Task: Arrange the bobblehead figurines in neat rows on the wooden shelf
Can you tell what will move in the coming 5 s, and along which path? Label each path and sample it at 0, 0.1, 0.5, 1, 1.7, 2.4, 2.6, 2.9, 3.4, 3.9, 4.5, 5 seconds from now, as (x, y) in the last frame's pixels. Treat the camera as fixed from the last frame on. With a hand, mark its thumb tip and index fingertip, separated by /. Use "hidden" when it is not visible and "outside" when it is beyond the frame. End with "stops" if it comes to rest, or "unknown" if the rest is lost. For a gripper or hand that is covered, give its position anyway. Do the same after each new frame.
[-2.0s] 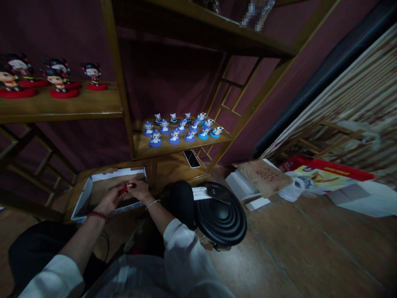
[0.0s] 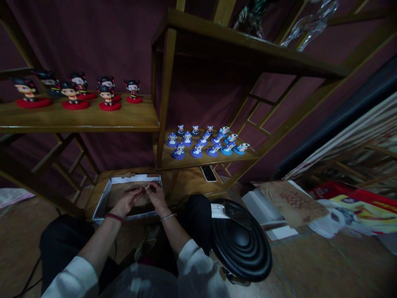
left hand: (138, 183)/(140, 183) (138, 183)/(140, 183) (142, 184)/(144, 184) (145, 193)/(144, 185) (140, 188)/(140, 183) (139, 186)/(141, 178) (139, 186)/(140, 179) (141, 187)/(141, 181) (143, 190)/(142, 185) (143, 192)/(142, 186) stops

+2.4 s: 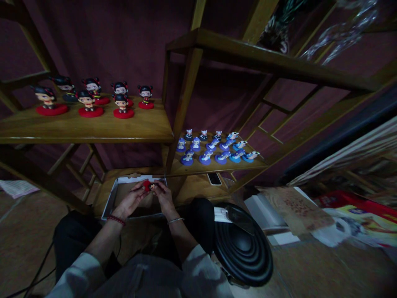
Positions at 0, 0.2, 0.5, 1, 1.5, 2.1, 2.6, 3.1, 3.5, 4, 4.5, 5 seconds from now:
left hand: (146, 188)/(147, 181) (146, 189)/(147, 181) (148, 189)/(148, 184) (149, 192)/(149, 187) stops
right hand: (153, 186)/(153, 181) (153, 186)/(153, 181) (152, 188)/(152, 182) (152, 191)/(152, 189) (152, 193)/(150, 190) (152, 192)/(151, 193) (153, 195)/(152, 191) (152, 195)/(151, 191) (152, 195)/(151, 190) (153, 194)/(152, 188) (154, 193)/(153, 191) (153, 195)/(153, 186)

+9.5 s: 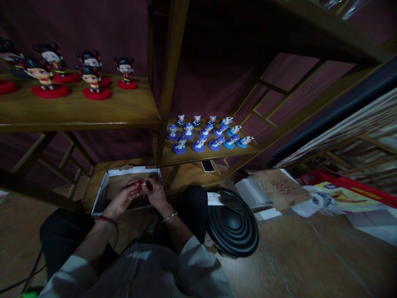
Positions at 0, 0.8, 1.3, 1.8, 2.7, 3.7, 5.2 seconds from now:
small black-haired bobblehead on red base: (143, 185) (144, 182) (143, 181) (141, 182) (138, 179) (132, 181) (87, 120)
left hand: (140, 186)/(139, 182) (140, 187)/(140, 180) (140, 185)/(139, 179) (138, 188)/(138, 180) (137, 185)/(136, 177) (132, 194)/(130, 182) (73, 149)/(77, 124)
right hand: (144, 187)/(142, 180) (144, 183)/(145, 178) (144, 181)/(144, 176) (141, 181)/(141, 176) (138, 185)/(139, 176) (134, 189)/(137, 178) (84, 149)/(93, 106)

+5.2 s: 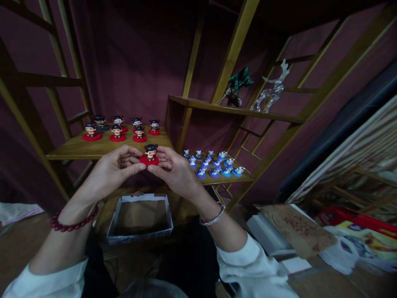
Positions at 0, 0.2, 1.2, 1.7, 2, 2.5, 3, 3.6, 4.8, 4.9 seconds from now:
small black-haired bobblehead on red base: (150, 155) (150, 148) (152, 137) (154, 141) (156, 142) (157, 141) (157, 138) stops
left hand: (150, 166)/(143, 156) (149, 158)/(143, 151) (147, 149)/(150, 145) (148, 149)/(151, 147) (151, 150)/(152, 145) (155, 149)/(154, 146) (155, 148)/(156, 147) (155, 148)/(156, 145) (155, 146)/(152, 150) (155, 145)/(153, 149)
right hand: (147, 167)/(150, 148) (146, 159)/(150, 141) (154, 144)/(155, 129) (155, 147)/(157, 139) (156, 155)/(157, 148) (151, 158)/(155, 151) (153, 155)/(155, 147) (155, 159)/(157, 146) (154, 153)/(153, 151) (153, 152)/(153, 151)

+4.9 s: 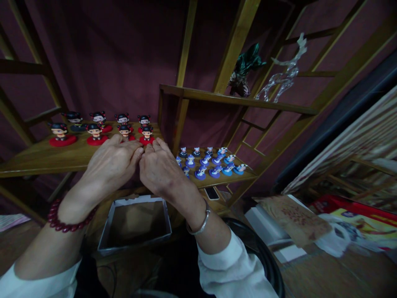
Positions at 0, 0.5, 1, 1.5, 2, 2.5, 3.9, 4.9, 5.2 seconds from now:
left hand: (142, 149)/(141, 153) (142, 149)/(141, 153) (139, 152)/(138, 153) (139, 153)/(138, 154) (141, 160)/(144, 150) (142, 162)/(144, 150) (161, 160)/(151, 149) (183, 194)/(191, 183) (190, 191)/(188, 177)
right hand: (141, 158)/(142, 156) (142, 158)/(141, 157) (142, 159)/(141, 155) (142, 159)/(141, 151) (144, 161)/(139, 150) (147, 162)/(138, 150) (182, 180)/(164, 167) (212, 194)/(202, 185) (223, 184)/(213, 177)

